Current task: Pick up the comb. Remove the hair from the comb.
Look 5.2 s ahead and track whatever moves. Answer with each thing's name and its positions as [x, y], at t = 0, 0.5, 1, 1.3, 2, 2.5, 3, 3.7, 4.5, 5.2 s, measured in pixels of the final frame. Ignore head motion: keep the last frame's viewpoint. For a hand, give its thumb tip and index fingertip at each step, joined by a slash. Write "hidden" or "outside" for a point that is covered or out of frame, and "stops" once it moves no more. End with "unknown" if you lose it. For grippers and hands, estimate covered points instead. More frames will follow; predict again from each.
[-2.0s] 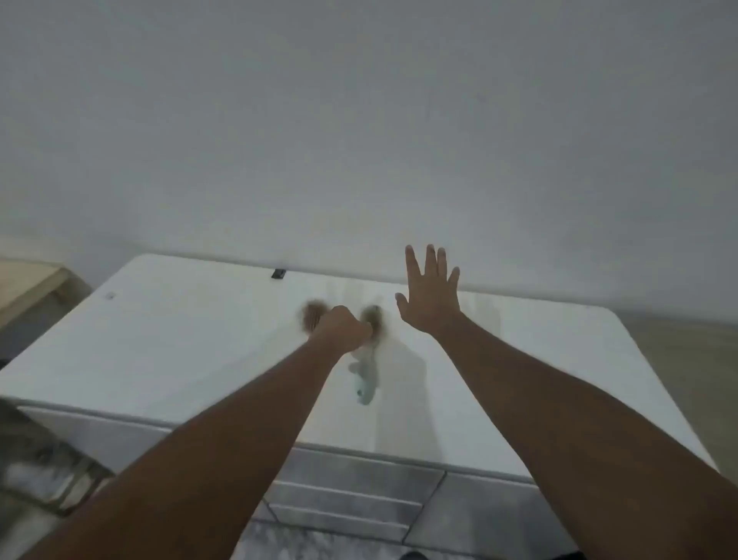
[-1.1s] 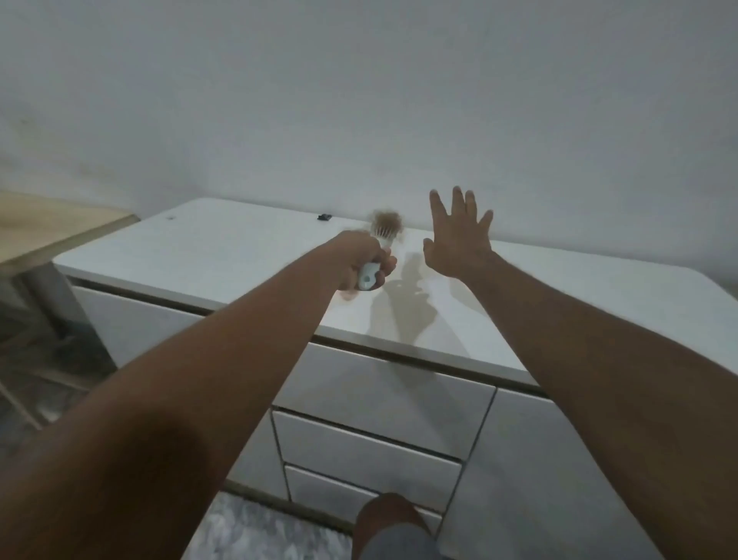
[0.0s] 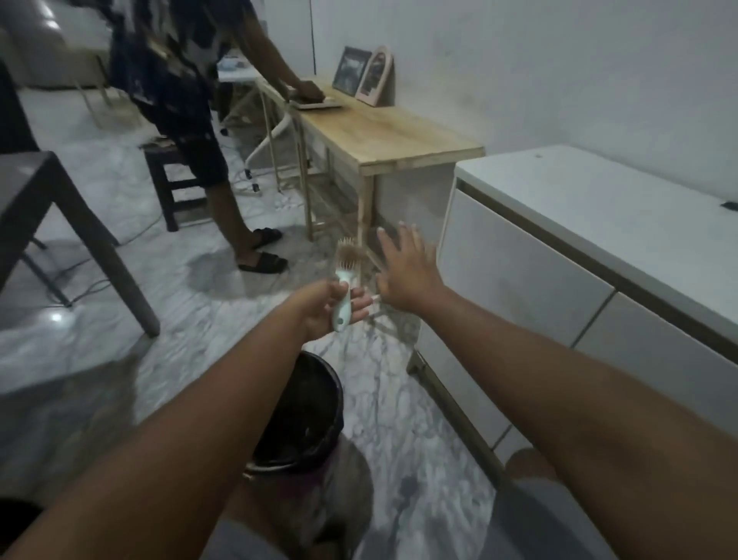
light blue hairbrush: [345, 285] [305, 366] [285, 395] [268, 396] [258, 412] [256, 405] [260, 407] [252, 405] [256, 402] [245, 405]
left hand: [349, 292]/[360, 296] [309, 371]/[313, 367] [290, 402]/[288, 397] [270, 403]/[276, 395] [258, 422]/[270, 417] [257, 416]/[263, 405] [262, 416]/[271, 411] [252, 415]/[258, 405] [258, 409]/[264, 404] [244, 412]/[250, 403]
right hand: [379, 275]/[383, 227] [334, 353]/[334, 316] [307, 375]/[305, 347] [280, 379]/[274, 367] [301, 353]/[299, 354] [290, 381]/[290, 358] [281, 358]/[278, 361] [269, 378]/[280, 365] [280, 357]/[280, 361] [284, 396]/[289, 384]

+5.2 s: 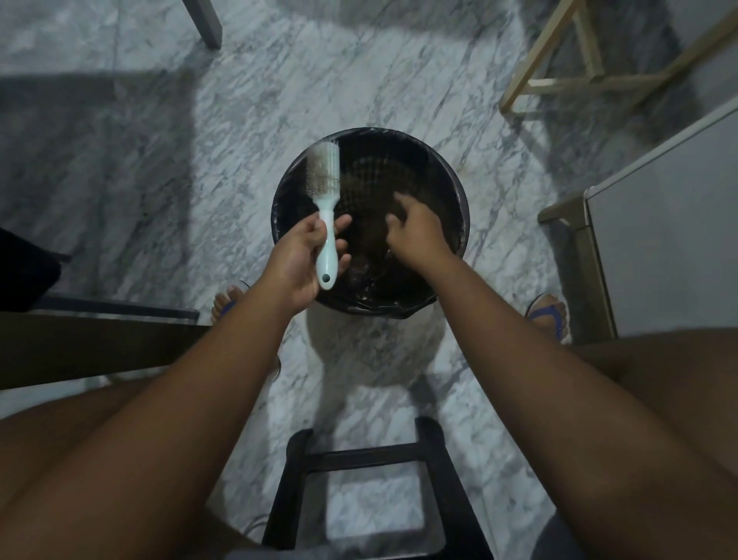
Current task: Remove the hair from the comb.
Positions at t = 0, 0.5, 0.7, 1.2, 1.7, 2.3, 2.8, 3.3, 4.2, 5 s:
light blue hairbrush: [326, 214] [352, 222] [332, 235] [340, 222] [350, 226] [340, 230] [350, 235] [333, 231] [332, 207] [352, 233]
left hand: [323, 226]/[334, 213] [349, 238]/[357, 221] [334, 250]/[342, 234] [340, 236]/[345, 221] [352, 243]/[359, 225] [341, 248]/[348, 230] [351, 256]/[356, 237] [336, 249]/[344, 232] [334, 230]/[344, 209] [353, 254]/[364, 235]
right hand: [387, 218]/[396, 198] [371, 174]/[370, 174] [407, 106]/[402, 109] [362, 175]/[374, 152] [354, 188]/[353, 186] [389, 197]/[400, 185] [365, 174]/[368, 171] [415, 165]/[406, 166] [393, 244]/[395, 222] [360, 159]/[367, 169]

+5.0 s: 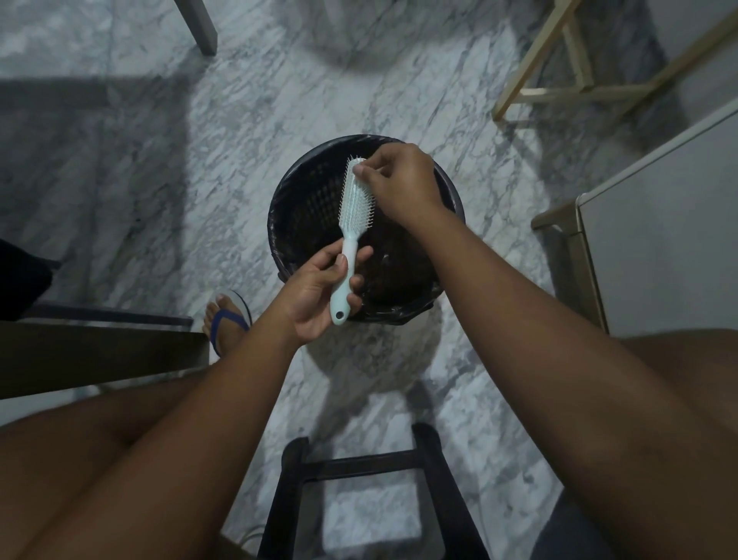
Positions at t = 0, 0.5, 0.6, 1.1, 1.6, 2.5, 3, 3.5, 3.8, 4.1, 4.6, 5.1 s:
left hand: [351, 261]/[361, 241] [344, 257]/[354, 238] [347, 258]/[357, 240] [335, 258]/[349, 238] [352, 258]/[362, 235] [355, 264]/[365, 242] [356, 271]/[367, 248] [351, 264]/[362, 243] [346, 267]/[356, 247] [349, 246]/[359, 229] [355, 241]/[363, 227] [353, 239]/[365, 225]
right hand: [358, 166]/[365, 176] [351, 200]/[363, 192] [344, 209]/[358, 199] [401, 161]/[394, 168] [359, 191]/[368, 188] [335, 198]/[362, 169] [375, 153]/[390, 168] [348, 200]/[360, 198] [376, 184]/[372, 196] [361, 178]/[372, 177] [379, 177]/[374, 186] [354, 206]/[367, 195]

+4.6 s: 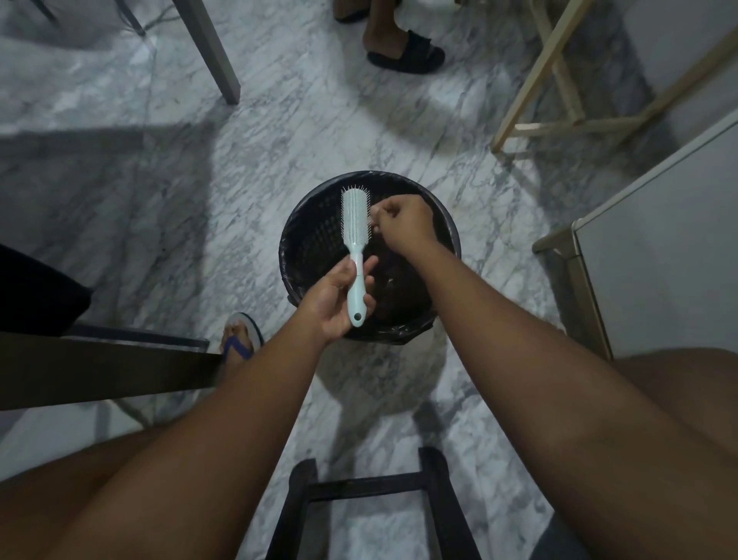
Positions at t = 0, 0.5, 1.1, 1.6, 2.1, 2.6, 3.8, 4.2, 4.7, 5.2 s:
light blue hairbrush: [356, 254] [354, 254] [350, 264] [355, 271] [355, 275] [350, 264] [363, 267] [355, 265] [352, 259] [349, 263]
left hand: [356, 265]/[364, 252] [355, 263]/[366, 251] [351, 273]/[360, 261] [356, 285]/[365, 267] [357, 289]/[366, 270] [350, 280]/[362, 265] [359, 282]/[370, 268] [352, 282]/[363, 264] [351, 271]/[361, 260] [350, 279]/[360, 266]
right hand: [377, 208]/[374, 216] [355, 234]/[367, 224] [380, 221]/[389, 208] [356, 197]/[373, 207] [341, 198]/[372, 212] [375, 220]/[375, 213] [367, 181]/[376, 196] [354, 240]/[371, 207] [394, 212]/[386, 215] [387, 223]/[381, 226]

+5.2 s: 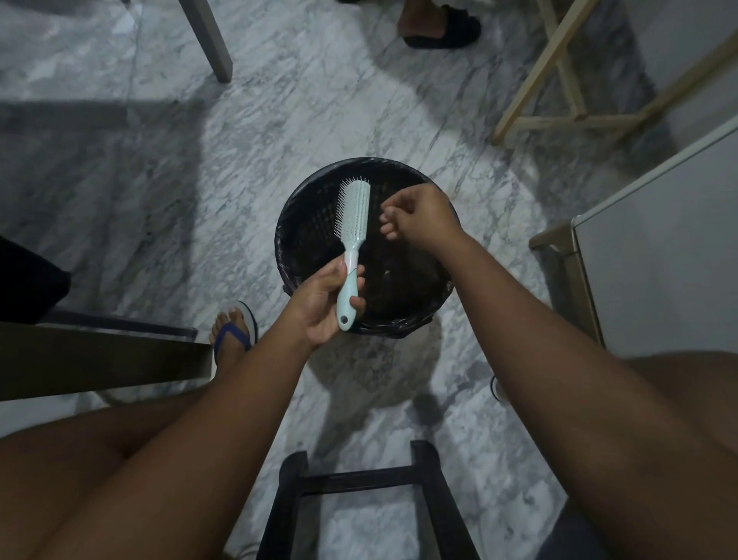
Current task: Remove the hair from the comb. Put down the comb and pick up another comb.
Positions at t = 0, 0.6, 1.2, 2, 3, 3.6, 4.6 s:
light blue hairbrush: [351, 253] [347, 258] [357, 256] [354, 249] [365, 261] outside hidden
left hand: [350, 269]/[361, 256] [346, 273]/[357, 259] [355, 273]/[367, 258] [349, 263]/[362, 253] [370, 273]/[375, 277] outside unknown
right hand: [390, 212]/[384, 216] [384, 196]/[383, 189] [410, 159]/[395, 175] [410, 201]/[405, 196] [405, 261]/[418, 216] outside unknown

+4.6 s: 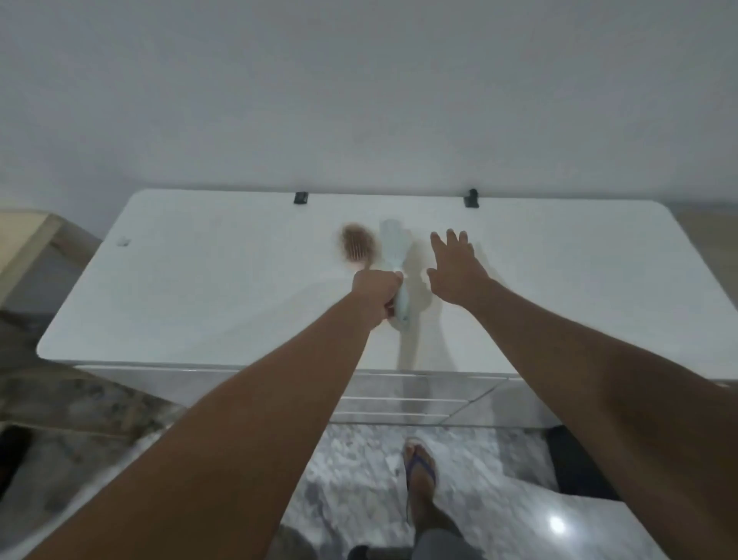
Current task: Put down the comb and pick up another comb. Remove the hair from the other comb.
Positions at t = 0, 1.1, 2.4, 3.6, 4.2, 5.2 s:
light blue hairbrush: [397, 281] [407, 296] [407, 296] hidden hidden hidden
pink hairbrush: [360, 268] [360, 268] [93, 395] outside outside outside
left hand: [404, 278]/[399, 283] [354, 272]/[343, 278] [86, 407]/[105, 394] outside outside outside
right hand: [431, 268]/[438, 235] [393, 259]/[395, 226] [123, 372]/[99, 327] outside outside outside

